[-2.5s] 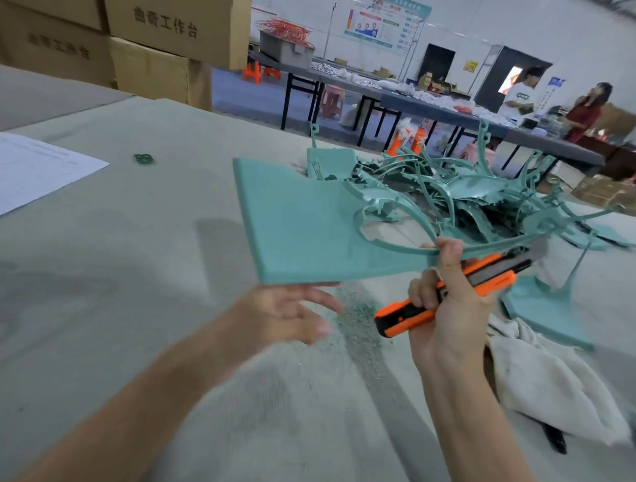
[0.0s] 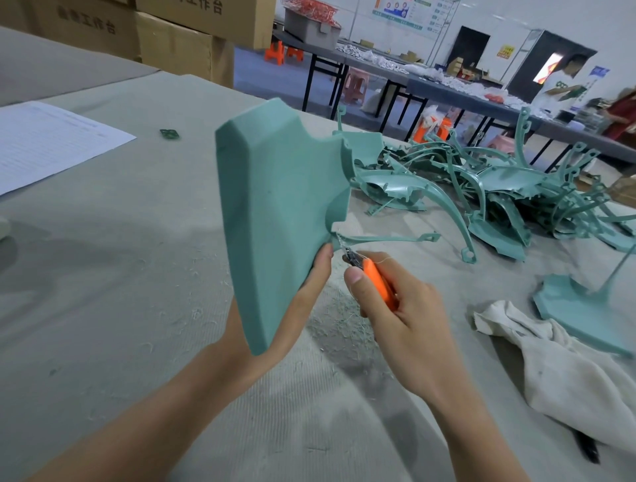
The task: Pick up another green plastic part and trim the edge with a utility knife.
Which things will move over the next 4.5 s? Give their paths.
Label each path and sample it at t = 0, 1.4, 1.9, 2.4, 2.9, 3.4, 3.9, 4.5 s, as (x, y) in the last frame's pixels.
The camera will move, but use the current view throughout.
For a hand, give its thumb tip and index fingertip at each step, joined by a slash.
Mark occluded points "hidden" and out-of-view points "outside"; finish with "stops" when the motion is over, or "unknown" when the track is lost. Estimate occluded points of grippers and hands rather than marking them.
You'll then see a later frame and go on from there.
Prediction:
green plastic panel with curved arm: (283, 219) (335, 217) (306, 170) (321, 197) (341, 194) (328, 201) (320, 190) (330, 192)
orange and black utility knife: hidden (425, 287) (472, 293) (472, 289) (381, 279) (374, 276) (388, 275) (378, 275)
left hand: (278, 254)/(282, 252) (363, 285)/(358, 292) (324, 240)/(332, 244) (328, 240)/(341, 261) (343, 246)/(358, 282) (335, 246)/(359, 274) (330, 243)/(349, 266) (337, 249)/(354, 272)

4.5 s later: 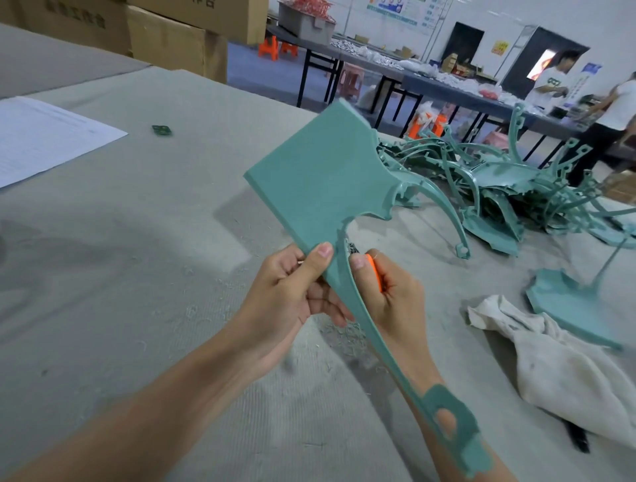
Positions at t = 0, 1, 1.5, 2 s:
green plastic panel with curved arm: (323, 189) (352, 191) (364, 194) (330, 194)
orange and black utility knife: (372, 271) (415, 286) (409, 281) (405, 288)
left hand: (331, 246)/(348, 269) (341, 260)/(344, 265) (344, 265)/(339, 277) (328, 249)/(332, 262)
right hand: (354, 256)/(367, 293) (359, 266)/(362, 268) (360, 264)/(362, 277) (359, 275)/(350, 258)

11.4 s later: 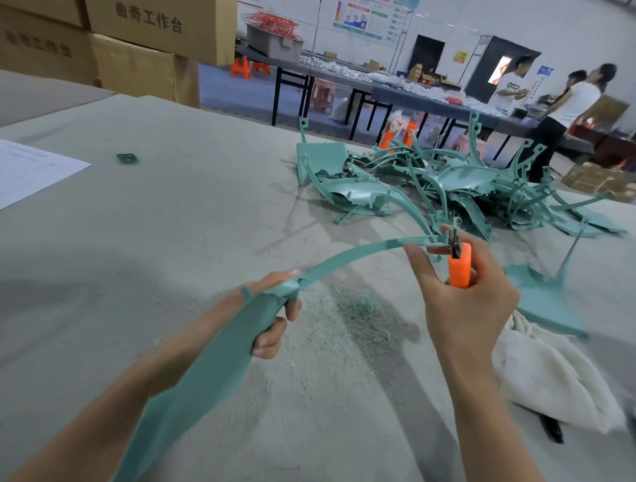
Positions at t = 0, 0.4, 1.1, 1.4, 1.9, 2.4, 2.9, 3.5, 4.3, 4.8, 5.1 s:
green plastic panel with curved arm: (234, 348) (315, 382) (302, 420) (292, 412) (277, 412) (272, 413) (247, 401) (245, 400) (293, 431) (288, 429) (288, 413)
orange and black utility knife: (458, 264) (454, 266) (415, 280) (389, 274) (389, 270) (397, 270) (383, 286) (406, 285) (437, 268) (438, 270) (425, 280)
left hand: (299, 276)/(293, 315) (325, 316)/(325, 368) (345, 305)/(358, 328) (322, 281)/(333, 306) (312, 272)/(331, 303) (316, 273)/(337, 307) (304, 268)/(323, 304) (300, 265)/(316, 301) (347, 295)/(368, 326) (340, 293)/(364, 320) (318, 267)/(328, 296)
right hand: (410, 240)/(434, 231) (418, 248)/(430, 238) (373, 266)/(389, 218) (359, 260)/(356, 269) (378, 250)/(371, 292) (381, 247)/(381, 292) (385, 248)/(376, 301) (359, 268)/(362, 288) (392, 247)/(392, 268) (400, 254)/(406, 269) (386, 249)/(381, 236)

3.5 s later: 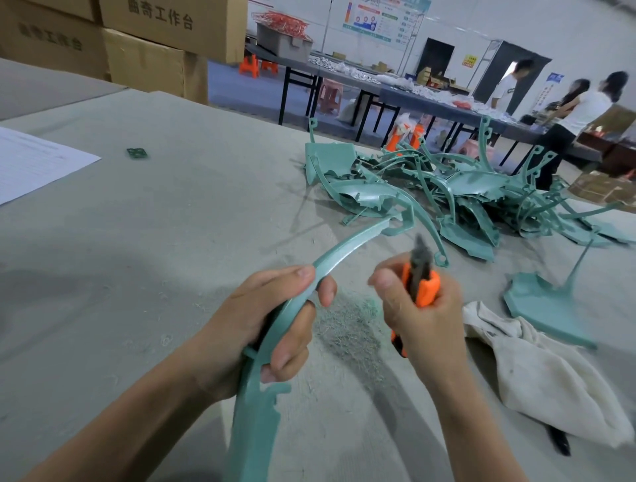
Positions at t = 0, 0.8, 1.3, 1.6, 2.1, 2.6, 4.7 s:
green plastic panel with curved arm: (256, 403) (303, 436) (297, 433) (299, 416) (308, 405) (298, 401) (124, 203)
orange and black utility knife: (419, 290) (452, 275) (452, 276) (439, 286) (368, 292) (405, 277) (428, 292)
left hand: (313, 267)/(330, 304) (361, 299)/(381, 331) (354, 297)/(377, 325) (332, 269)/(341, 299) (352, 301)/(327, 324) (334, 299)/(330, 317) (278, 263)/(332, 267)
right hand: (373, 272)/(374, 292) (407, 251)/(406, 272) (413, 258)/(420, 274) (400, 253)/(394, 240) (322, 276)/(352, 251) (352, 267)/(368, 252) (405, 248)/(392, 272)

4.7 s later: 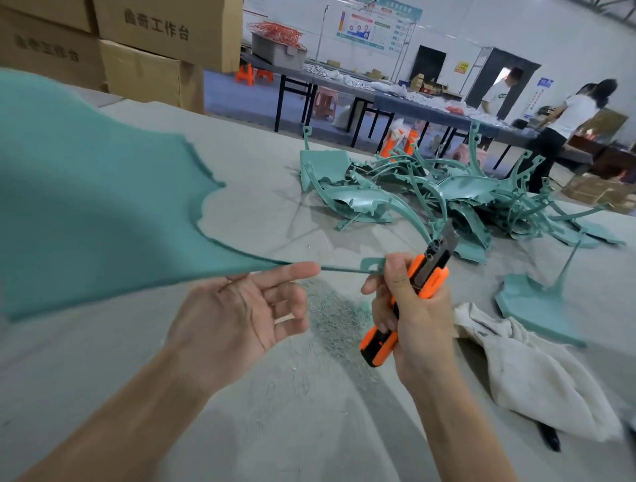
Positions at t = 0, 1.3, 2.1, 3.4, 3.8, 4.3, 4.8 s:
green plastic panel with curved arm: (124, 214) (252, 147) (246, 132) (250, 128) (235, 120) (222, 137) (204, 194)
orange and black utility knife: (414, 293) (357, 317) (353, 326) (371, 310) (384, 309) (389, 304) (352, 297)
left hand: (272, 268)/(323, 271) (301, 264)/(310, 288) (306, 271)/(319, 295) (311, 277)/(325, 296) (307, 271)/(323, 286) (300, 267)/(315, 287) (288, 259)/(306, 270)
right hand: (392, 251)/(381, 275) (353, 277)/(326, 323) (346, 285)/(327, 340) (380, 263)/(356, 319) (328, 301)/(323, 272) (353, 269)/(342, 305) (333, 283)/(330, 312)

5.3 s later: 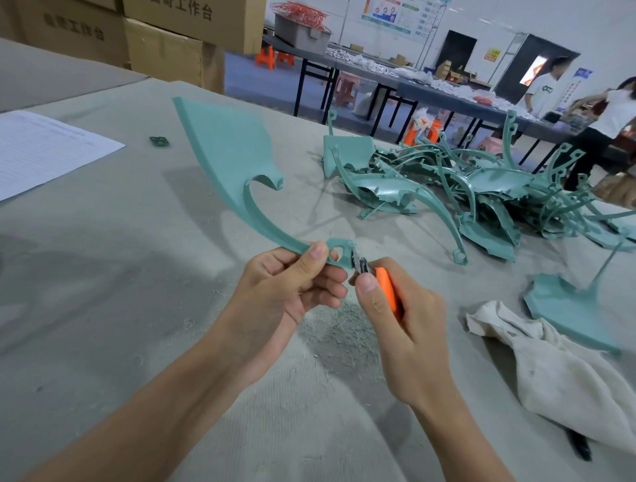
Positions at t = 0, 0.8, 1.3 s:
green plastic panel with curved arm: (234, 164) (226, 113) (262, 108)
orange and black utility knife: (384, 289) (416, 276) (421, 301)
left hand: (326, 248)/(344, 262) (341, 256)/(359, 275) (353, 275)/(367, 286)
right hand: (362, 272)/(373, 310) (396, 254)/(381, 287) (372, 284)/(376, 297)

